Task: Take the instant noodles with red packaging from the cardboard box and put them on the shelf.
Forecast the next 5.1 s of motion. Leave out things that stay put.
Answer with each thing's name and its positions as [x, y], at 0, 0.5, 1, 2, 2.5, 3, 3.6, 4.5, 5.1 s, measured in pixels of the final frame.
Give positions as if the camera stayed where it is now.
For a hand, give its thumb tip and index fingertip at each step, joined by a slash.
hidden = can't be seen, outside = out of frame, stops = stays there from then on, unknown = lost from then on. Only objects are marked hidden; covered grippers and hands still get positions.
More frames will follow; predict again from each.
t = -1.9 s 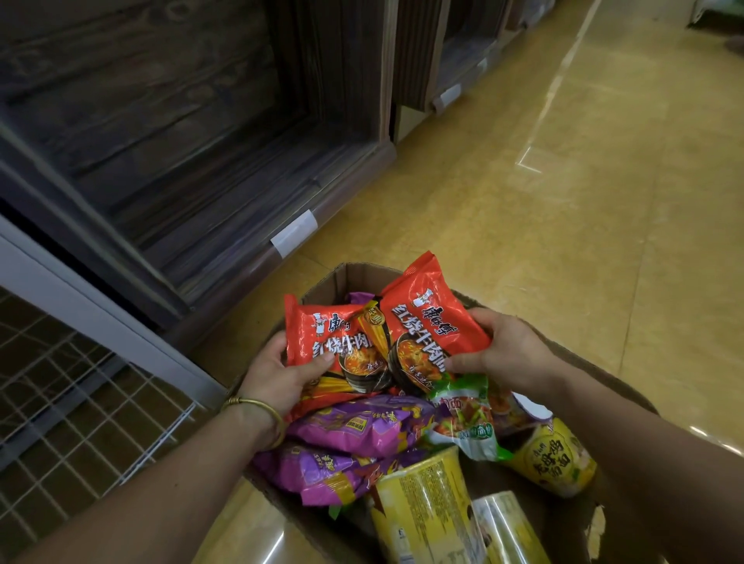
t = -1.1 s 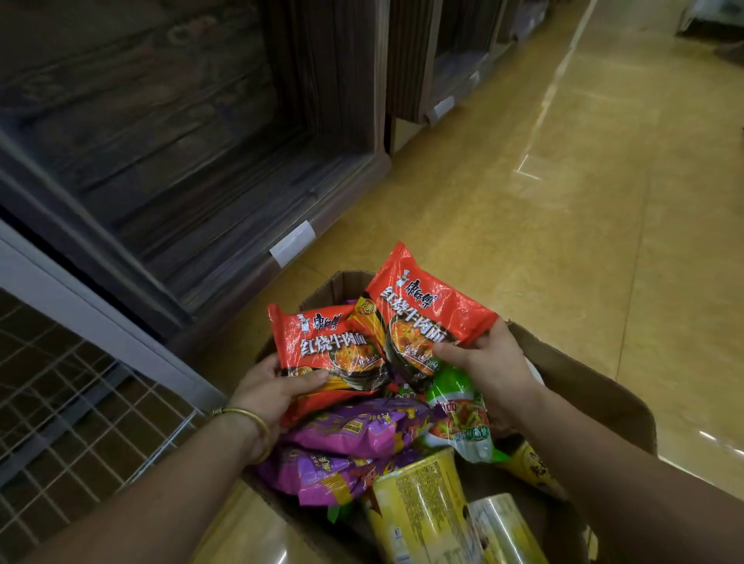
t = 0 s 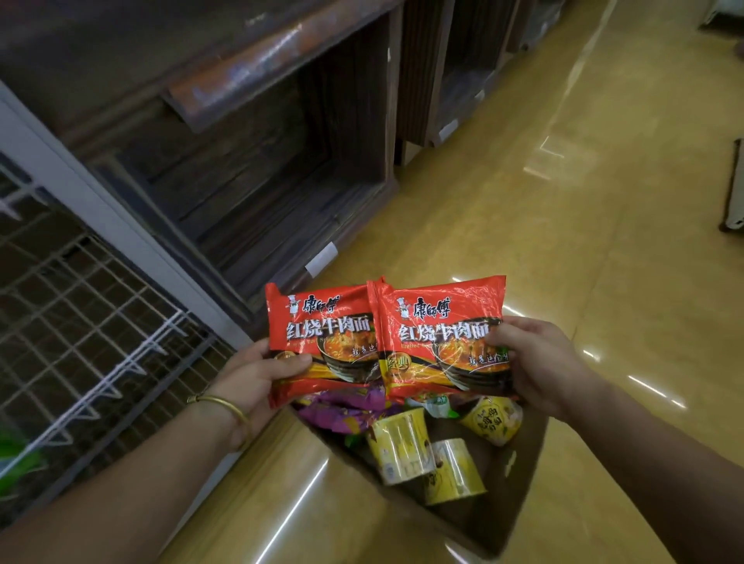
red instant noodle packet: [327, 341] [114, 143] hidden hidden hidden hidden hidden hidden hidden
red instant noodle packet: [443, 337] [493, 217] hidden hidden hidden hidden hidden hidden hidden
left hand: [316, 363]/[316, 342] [164, 303]/[190, 276] unknown
right hand: [481, 343]/[473, 335] [575, 221]/[541, 204] unknown

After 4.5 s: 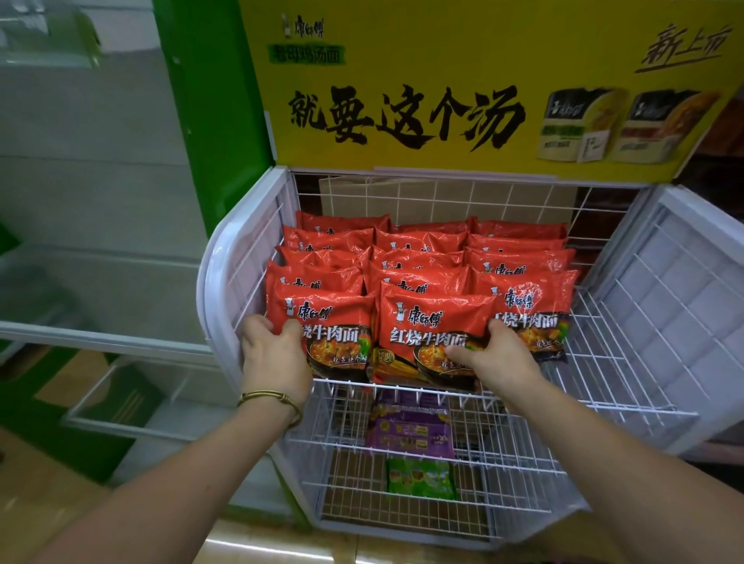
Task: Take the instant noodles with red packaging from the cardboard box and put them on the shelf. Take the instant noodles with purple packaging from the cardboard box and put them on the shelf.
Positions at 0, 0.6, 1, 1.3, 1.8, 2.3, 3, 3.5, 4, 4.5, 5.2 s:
red instant noodle packet: [322, 335] [317, 338] [321, 334] [338, 328] [338, 328] [338, 328] hidden hidden hidden hidden hidden
left hand: [294, 345]/[291, 332] [309, 352]/[310, 364] [322, 352]/[327, 360] [358, 348]/[363, 352] [494, 330]/[492, 337] [628, 410]/[628, 415] outside outside outside outside outside
right hand: [444, 344]/[467, 334] [445, 344]/[466, 334] [449, 350]/[469, 349] [493, 346]/[503, 354] [588, 366]/[595, 379] [738, 482]/[732, 491] outside outside outside outside outside

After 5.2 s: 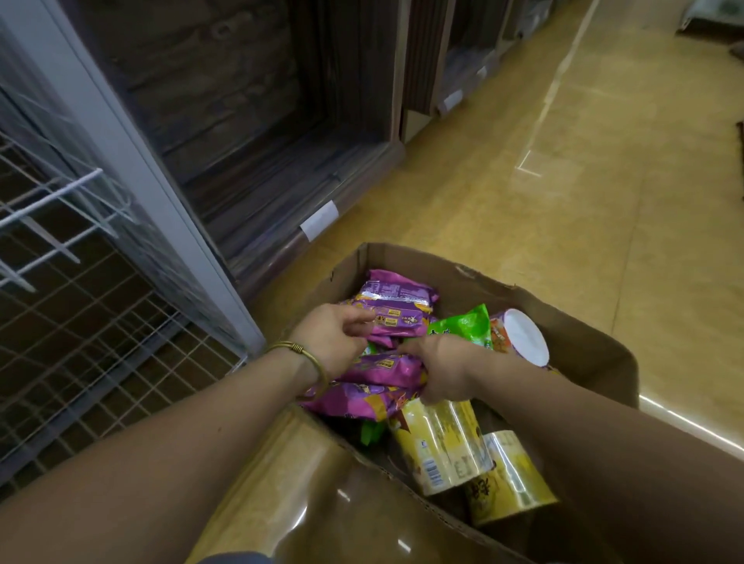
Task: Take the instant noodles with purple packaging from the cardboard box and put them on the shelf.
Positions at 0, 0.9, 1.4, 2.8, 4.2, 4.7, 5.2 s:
purple instant noodle packet: [384, 370] [389, 309] [370, 308] [313, 286] [324, 312] [319, 311] [329, 294]
purple instant noodle packet: [352, 401] [352, 401] [352, 401] [419, 333] [450, 305] [441, 311] [457, 298]
left hand: [359, 340]/[374, 312] [369, 321]/[362, 309] [374, 337]/[357, 303] [315, 304]/[304, 289] [320, 335]/[315, 314] [315, 337]/[309, 312] [322, 322]/[321, 295]
right hand: [425, 398]/[395, 344] [416, 299]/[409, 285] [399, 313]/[407, 293] [440, 306]/[439, 322] [479, 316]/[477, 316] [469, 317]/[466, 317] [481, 307]/[480, 302]

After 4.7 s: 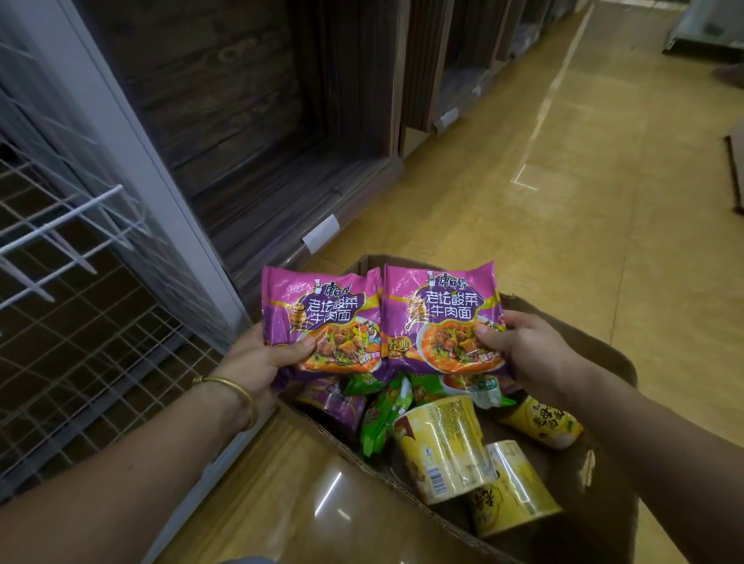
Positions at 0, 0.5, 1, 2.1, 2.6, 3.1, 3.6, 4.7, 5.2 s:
purple instant noodle packet: [324, 321] [335, 304] [323, 243] hidden hidden hidden hidden hidden hidden
purple instant noodle packet: [443, 320] [460, 306] [489, 235] hidden hidden hidden hidden hidden hidden
left hand: [320, 346]/[314, 323] [327, 332]/[326, 305] [316, 271]/[313, 249] unknown
right hand: [470, 326]/[467, 326] [482, 316]/[480, 312] [515, 260]/[507, 264] unknown

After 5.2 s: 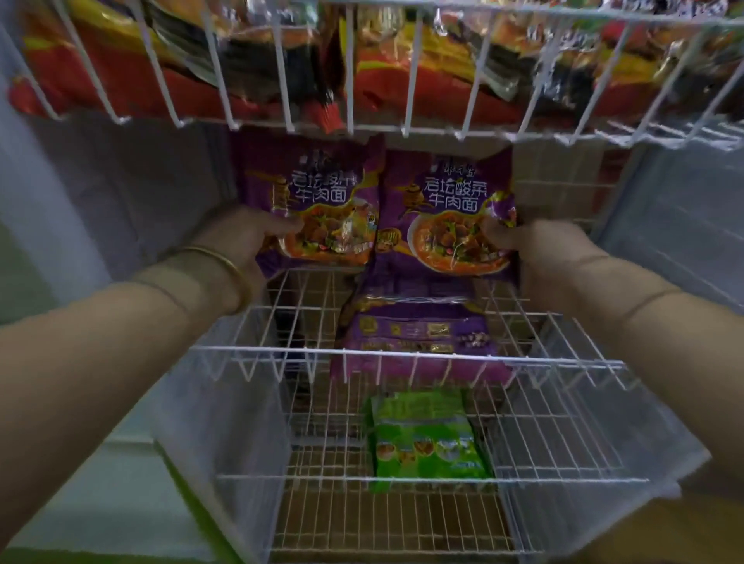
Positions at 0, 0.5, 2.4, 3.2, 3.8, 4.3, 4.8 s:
purple instant noodle packet: [448, 213] [444, 204] [406, 214] stops
right hand: [469, 225]/[471, 228] [462, 217]/[464, 213] [424, 226]/[431, 231] [422, 216]/[432, 226] [421, 209]/[429, 223] [413, 221]/[428, 227] [415, 209]/[444, 224]

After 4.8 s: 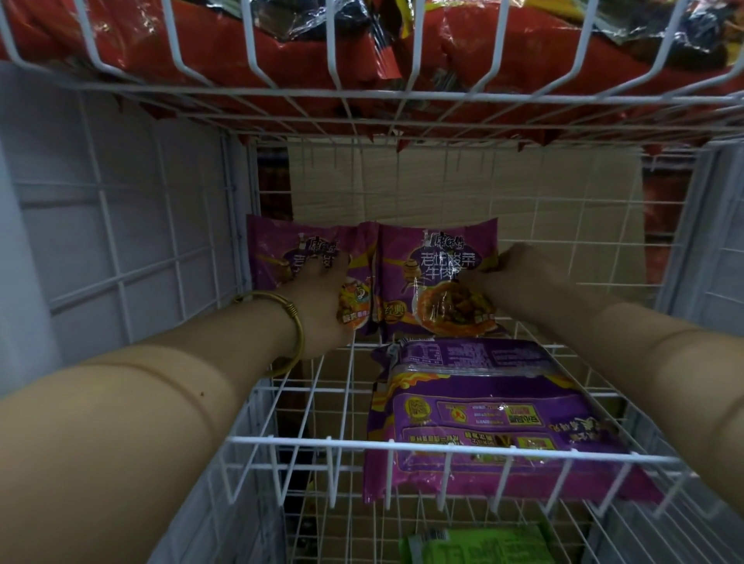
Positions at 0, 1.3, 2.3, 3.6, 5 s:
purple instant noodle packet: [314, 277] [578, 275] hidden hidden hidden
left hand: [360, 327]/[346, 248] outside outside outside outside
right hand: [452, 272]/[487, 289] outside unknown

